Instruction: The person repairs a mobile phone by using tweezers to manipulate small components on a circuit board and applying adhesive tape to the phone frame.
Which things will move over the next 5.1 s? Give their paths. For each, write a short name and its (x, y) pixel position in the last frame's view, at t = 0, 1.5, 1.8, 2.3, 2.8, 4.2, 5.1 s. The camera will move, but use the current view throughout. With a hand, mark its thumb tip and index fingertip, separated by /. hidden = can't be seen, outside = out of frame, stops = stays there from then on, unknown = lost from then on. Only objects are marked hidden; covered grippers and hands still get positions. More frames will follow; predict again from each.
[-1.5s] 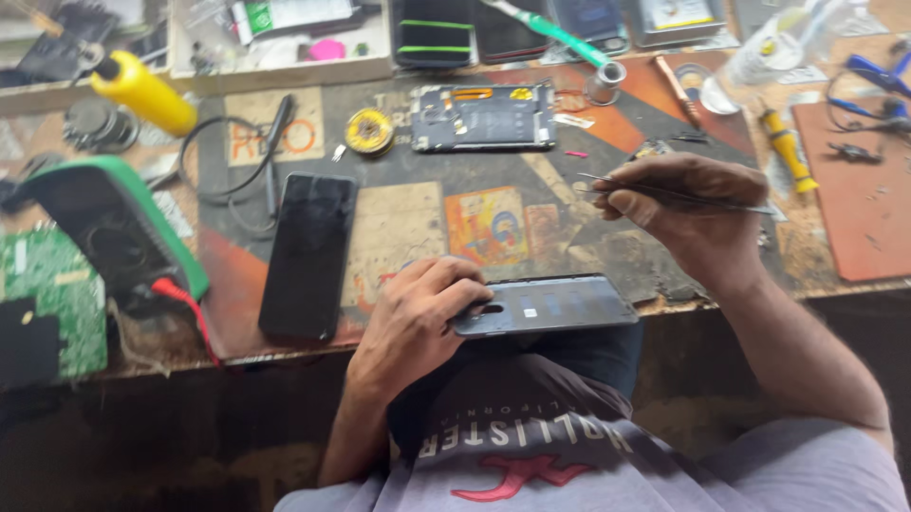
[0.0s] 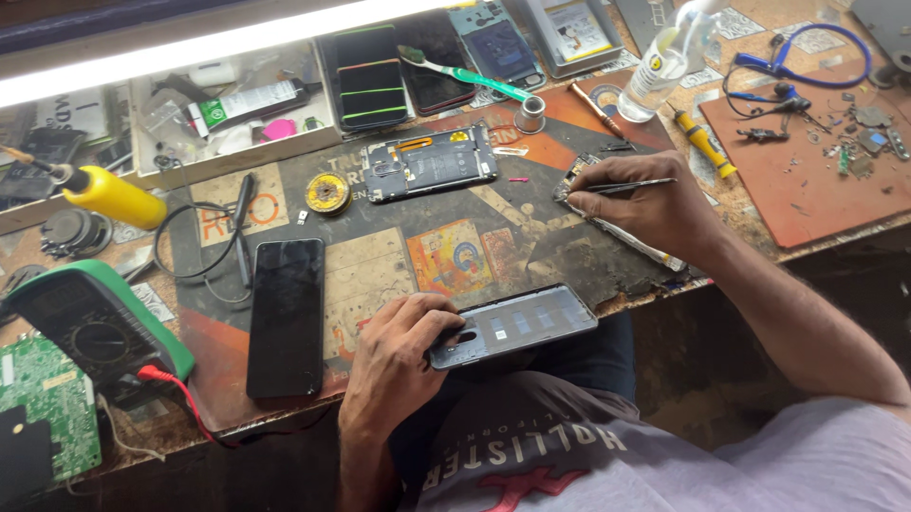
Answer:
metal tweezers: (626, 185) (618, 264) (615, 277) (626, 267) (626, 258) (609, 276) (723, 134)
right hand: (575, 202)/(572, 183) (592, 246)/(578, 221) (578, 261)/(565, 250) (588, 248)/(569, 233) (597, 239)/(582, 226) (575, 258)/(555, 239) (733, 154)/(725, 119)

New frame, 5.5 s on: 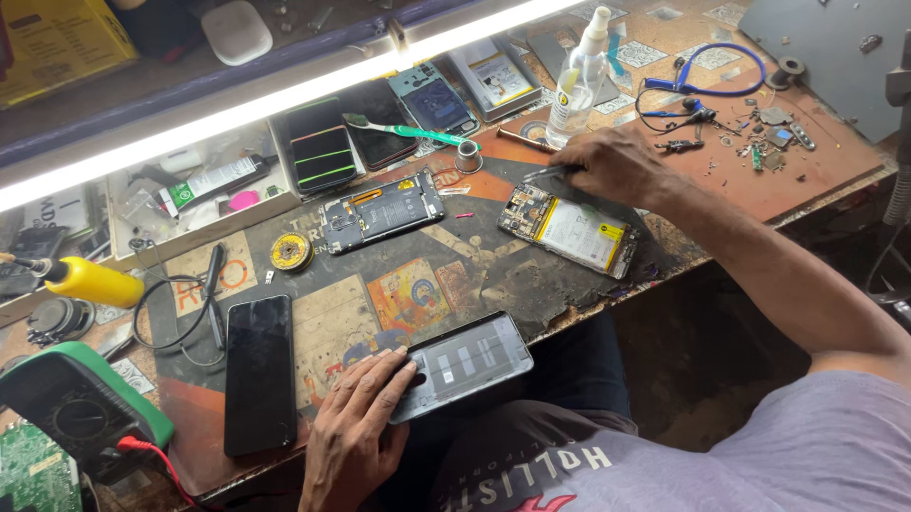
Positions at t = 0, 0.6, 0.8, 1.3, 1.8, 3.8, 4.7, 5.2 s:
dark phone back cover: (458, 367) (455, 359) (452, 354) (454, 347) (445, 352) (424, 354) (386, 353) (386, 351)
metal tweezers: (558, 169) (542, 175) (543, 176) (696, 151) (780, 112) hidden (652, 169) hidden
left hand: (397, 415)/(410, 364) (433, 409)/(411, 357) (431, 401)/(408, 355) (429, 394)/(407, 349) (427, 404)/(397, 353) (399, 397)/(364, 339) (485, 347)/(446, 307) (494, 345)/(452, 292)
right hand: (569, 175)/(554, 167) (561, 173)/(568, 168) (561, 176)/(564, 173) (692, 170)/(684, 148) (773, 130)/(779, 123) (674, 139)/(663, 125) (490, 296)/(476, 282) (487, 298)/(481, 285)

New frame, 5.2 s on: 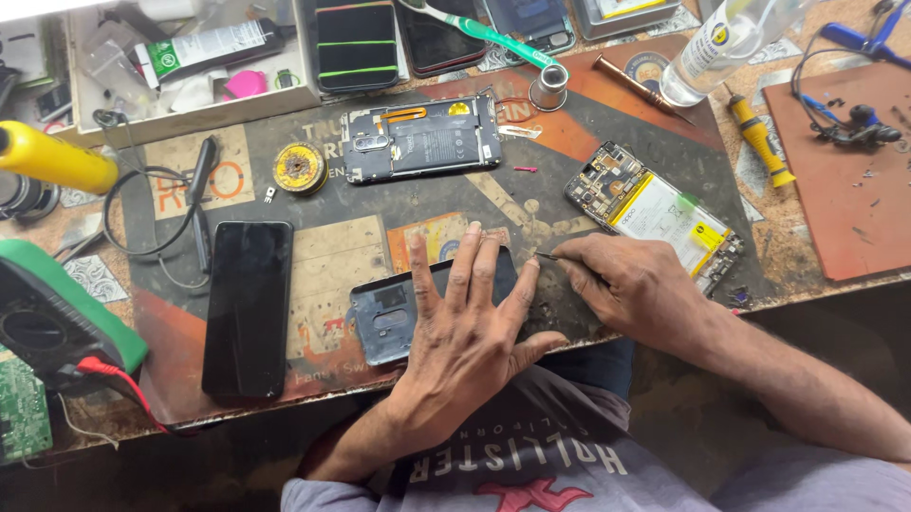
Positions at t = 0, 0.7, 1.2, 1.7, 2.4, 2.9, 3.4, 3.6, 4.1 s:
small scalpel blade: (548, 256) (543, 257) (543, 254) (542, 253) (541, 254) (530, 253) (539, 253) (543, 253) (553, 253)
left hand: (561, 339)/(528, 260) (559, 330)/(532, 259) (556, 325)/(527, 258) (558, 319)/(533, 259) (548, 309)/(534, 255) stops
right hand: (566, 273)/(563, 254) (567, 284)/(558, 256) (571, 287)/(558, 254) (564, 279)/(560, 254) (571, 292)/(554, 256) (573, 288)/(547, 251) (574, 287)/(561, 263) (588, 294)/(580, 268) (565, 274)/(565, 252)

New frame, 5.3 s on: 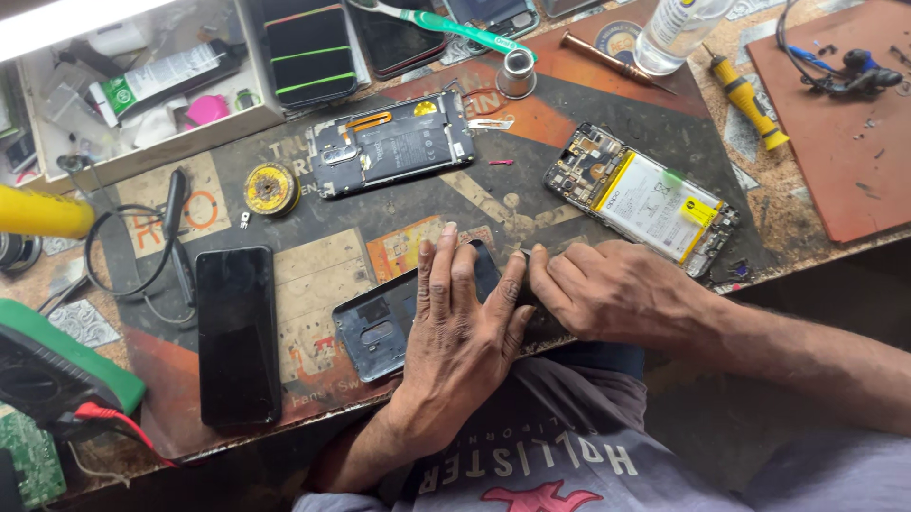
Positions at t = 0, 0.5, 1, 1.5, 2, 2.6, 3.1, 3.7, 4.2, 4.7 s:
right hand: (571, 281)/(542, 249) (548, 263)/(548, 250) (542, 265)/(537, 251) (541, 277)/(535, 251) (541, 272)/(550, 266) (548, 272)/(556, 266) (564, 257)/(562, 237) (559, 261)/(557, 242) (554, 272)/(548, 247) (561, 274)/(545, 249)

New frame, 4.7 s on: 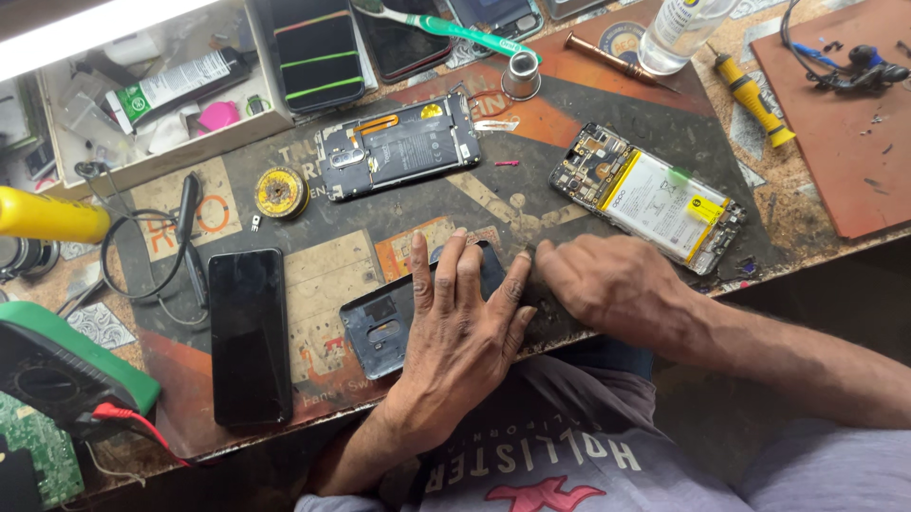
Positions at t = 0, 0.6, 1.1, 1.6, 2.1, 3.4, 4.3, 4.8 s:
dark phone back cover: (423, 310) (423, 310) (423, 310) (423, 310) (423, 310) (423, 310) (452, 309) (436, 317)
small scalpel blade: (536, 249) (542, 247) (539, 250) (534, 248) (535, 250) (541, 255) (566, 243) (537, 243)
left hand: (532, 309)/(522, 254) (534, 312)/(526, 255) (534, 306)/(525, 253) (531, 301)/(522, 248) (537, 303)/(523, 250) (540, 303)/(527, 250) (470, 307)/(455, 300) (437, 370)/(367, 305)
right hand: (562, 276)/(546, 250) (556, 259)/(564, 244) (557, 264)/(554, 248) (555, 273)/(548, 251) (554, 273)/(548, 253) (560, 281)/(554, 268) (584, 261)/(587, 240) (552, 266)/(551, 245)

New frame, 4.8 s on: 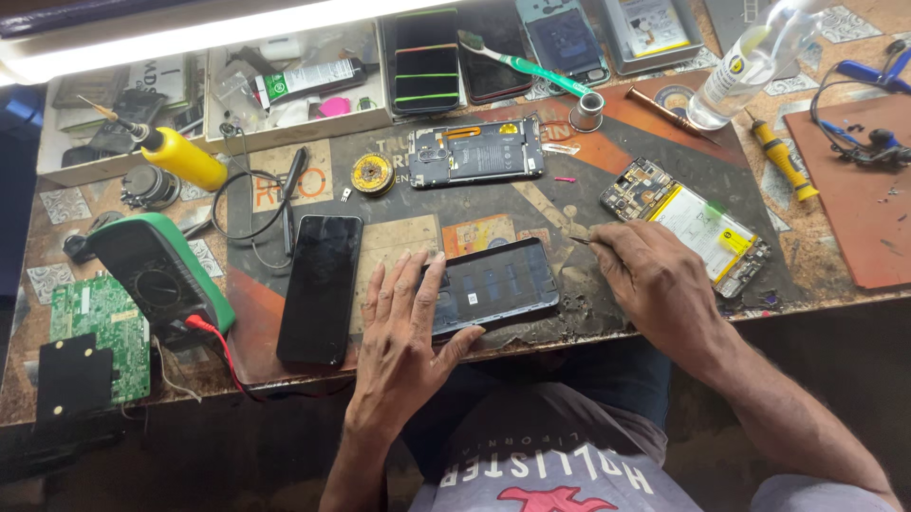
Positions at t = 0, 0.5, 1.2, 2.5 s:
right hand: (596, 252)/(598, 234) (597, 260)/(590, 233) (705, 156)/(703, 157) outside

